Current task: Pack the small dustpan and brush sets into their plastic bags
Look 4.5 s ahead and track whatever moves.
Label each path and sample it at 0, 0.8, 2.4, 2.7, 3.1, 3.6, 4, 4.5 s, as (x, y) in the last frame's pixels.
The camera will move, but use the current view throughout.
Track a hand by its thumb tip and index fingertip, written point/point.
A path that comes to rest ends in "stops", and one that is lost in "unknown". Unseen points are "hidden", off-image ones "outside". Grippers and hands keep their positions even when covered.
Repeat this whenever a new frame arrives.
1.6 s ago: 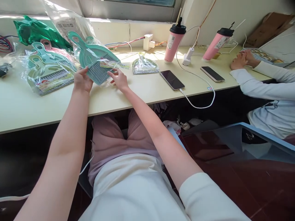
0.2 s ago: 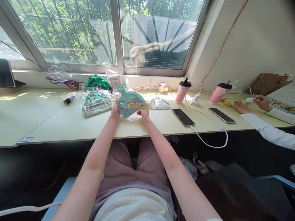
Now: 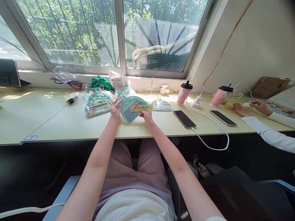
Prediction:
teal dustpan: (133, 106) (143, 112) hidden (145, 119) (145, 119) (142, 113) stops
small teal brush: (132, 108) (143, 113) (172, 103) (166, 114) (167, 115) (166, 97) (140, 114) (141, 115)
colorful paper label card: (142, 107) (160, 115) (159, 129) (159, 129) (159, 129) (159, 129) (159, 129) hidden
clear plastic bag: (121, 99) (116, 107) (109, 111) stops
left hand: (112, 102)/(117, 99) (138, 104)/(138, 105) unknown
right hand: (139, 110)/(142, 108) (161, 117)/(165, 108) (171, 91)/(167, 96) (168, 106)/(170, 108) (168, 112)/(170, 111) (169, 89)/(169, 88) (145, 105)/(145, 104) (142, 107)/(143, 107)

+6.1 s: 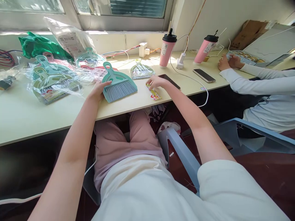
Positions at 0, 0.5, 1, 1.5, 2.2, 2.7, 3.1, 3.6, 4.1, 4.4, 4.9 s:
teal dustpan: (118, 84) (118, 85) (118, 86) (117, 85) (110, 78) (111, 76) (111, 75) (111, 74) (113, 72) (117, 72) (112, 90)
small teal brush: (118, 86) (118, 87) (118, 87) (118, 87) (111, 80) (111, 77) (112, 76) (111, 75) (113, 73) (117, 72) (111, 90)
colorful paper label card: (153, 92) (145, 95) (150, 94) (145, 97) (92, 67) (100, 78) (98, 77) (94, 75) (91, 70) (105, 69) (102, 88)
clear plastic bag: (74, 90) (74, 90) (74, 90) (74, 90) (74, 90) (74, 90) (74, 90) (74, 90) (74, 90) (74, 90) (70, 84)
left hand: (114, 81)/(112, 80) (114, 82)/(114, 80) (113, 82)/(114, 80) (114, 83)/(114, 81) (107, 77)/(103, 73) (108, 77)/(102, 73) (110, 84)/(101, 69) (107, 82)/(99, 69) (102, 75)/(91, 65) (96, 79)/(84, 70) (78, 91)/(80, 89)
right hand: (145, 86)/(148, 82) (152, 99)/(147, 95) (155, 100)/(153, 94) (155, 102)/(153, 95) (119, 75)/(121, 76) (116, 83)/(121, 79) (116, 83)/(124, 76) (117, 78)/(123, 72) (118, 78)/(121, 76) (122, 77)/(124, 74) (121, 90)/(121, 88)

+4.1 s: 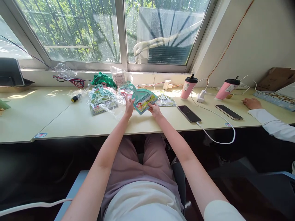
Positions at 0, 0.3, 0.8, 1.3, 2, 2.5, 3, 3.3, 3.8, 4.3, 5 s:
teal dustpan: (144, 99) (147, 98) (140, 111) (137, 111) (141, 104) (145, 100) (139, 104) (147, 101) (146, 101) (148, 99) (147, 97)
small teal brush: (144, 99) (147, 99) (140, 111) (137, 111) (141, 104) (145, 100) (139, 104) (147, 101) (146, 101) (148, 99) (147, 98)
colorful paper label card: (146, 103) (149, 102) (145, 113) (141, 115) (143, 109) (147, 105) (142, 109) (149, 106) (149, 106) (149, 105) (149, 104)
clear plastic bag: (112, 110) (112, 110) (115, 103) (125, 99) (133, 91) (143, 93) (134, 93) (147, 97) stops
left hand: (136, 100)/(130, 93) (131, 102)/(125, 95) (117, 108)/(117, 107) (122, 101)/(125, 100) (129, 90)/(132, 91) (140, 104)/(140, 100) (131, 88)/(131, 90) (134, 96)/(134, 90) (141, 110)/(143, 104) (144, 104)/(145, 101) (144, 107)/(143, 101)
right hand: (146, 103)/(149, 102) (150, 102)/(152, 101) (147, 112)/(147, 111) (143, 112)/(144, 111) (144, 109)/(146, 108) (147, 106)/(149, 105) (143, 109)/(146, 108) (150, 107)/(151, 106) (149, 107)/(151, 106) (149, 105)/(151, 103) (154, 102)/(153, 101)

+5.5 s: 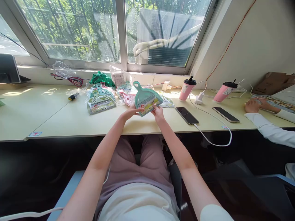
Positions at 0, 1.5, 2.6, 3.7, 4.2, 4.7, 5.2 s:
teal dustpan: (147, 99) (147, 100) (149, 108) (153, 103) (150, 104) (163, 99) (162, 99)
small teal brush: (147, 100) (147, 101) (149, 108) (153, 103) (150, 104) (163, 99) (162, 98)
colorful paper label card: (149, 106) (149, 107) (151, 113) (153, 108) (150, 110) (162, 102) (162, 102)
clear plastic bag: (147, 100) (147, 102) (150, 108) (153, 104) (150, 105) (163, 100) (162, 99)
left hand: (145, 110)/(144, 104) (144, 110)/(143, 106) (144, 116)/(144, 112) (147, 112)/(148, 105) (145, 108)/(142, 107) (134, 96)/(136, 98) (143, 105)/(141, 101)
right hand: (153, 104)/(153, 103) (155, 105)/(152, 104) (162, 110)/(162, 111) (159, 109)/(161, 109) (157, 110)/(158, 109) (169, 100)/(170, 99) (177, 96)/(180, 91)

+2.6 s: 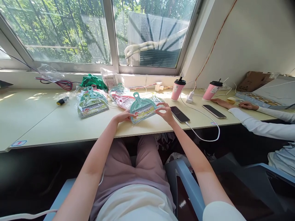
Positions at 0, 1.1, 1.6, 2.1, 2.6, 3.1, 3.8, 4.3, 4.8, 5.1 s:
teal dustpan: (142, 109) (146, 104) (143, 105) (156, 100) stops
small teal brush: (142, 109) (146, 104) (143, 105) (156, 99) stops
colorful paper label card: (144, 114) (146, 109) (143, 111) (155, 103) stops
clear plastic bag: (143, 109) (146, 105) (143, 106) (156, 100) stops
left hand: (137, 117)/(137, 113) (140, 113)/(141, 106) (138, 109)/(136, 108) (126, 98)/(129, 100) (135, 106)/(134, 103) (133, 101)/(132, 102) (147, 105)/(154, 99) (147, 105)/(153, 99) (148, 106)/(151, 105) (147, 106)/(149, 106)
right hand: (154, 111)/(155, 112) (152, 109)/(154, 110) (150, 111)/(151, 110) (161, 100)/(162, 100) (168, 96)/(171, 91) (183, 102)/(180, 104) (178, 97)/(173, 103) (177, 97)/(172, 103) (176, 98)/(172, 104) (175, 99)/(172, 104)

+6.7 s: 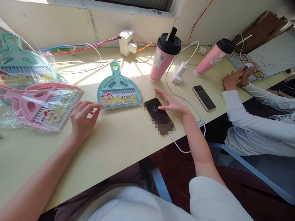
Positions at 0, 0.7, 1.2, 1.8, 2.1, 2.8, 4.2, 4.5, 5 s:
left hand: (100, 107)/(102, 107) (100, 107)/(101, 109) (95, 108)/(101, 109) (97, 106)/(99, 108) (94, 106)/(99, 107) (96, 106)/(100, 106) (95, 107)/(95, 101) (88, 105)/(90, 100) (88, 104)/(88, 98)
right hand: (158, 108)/(153, 90) (155, 98)/(151, 97) (155, 98)/(150, 99) (154, 99)/(150, 101) (156, 97)/(155, 107) (154, 103)/(150, 97) (160, 118)/(149, 95) (159, 114)/(150, 95) (159, 114)/(149, 96)

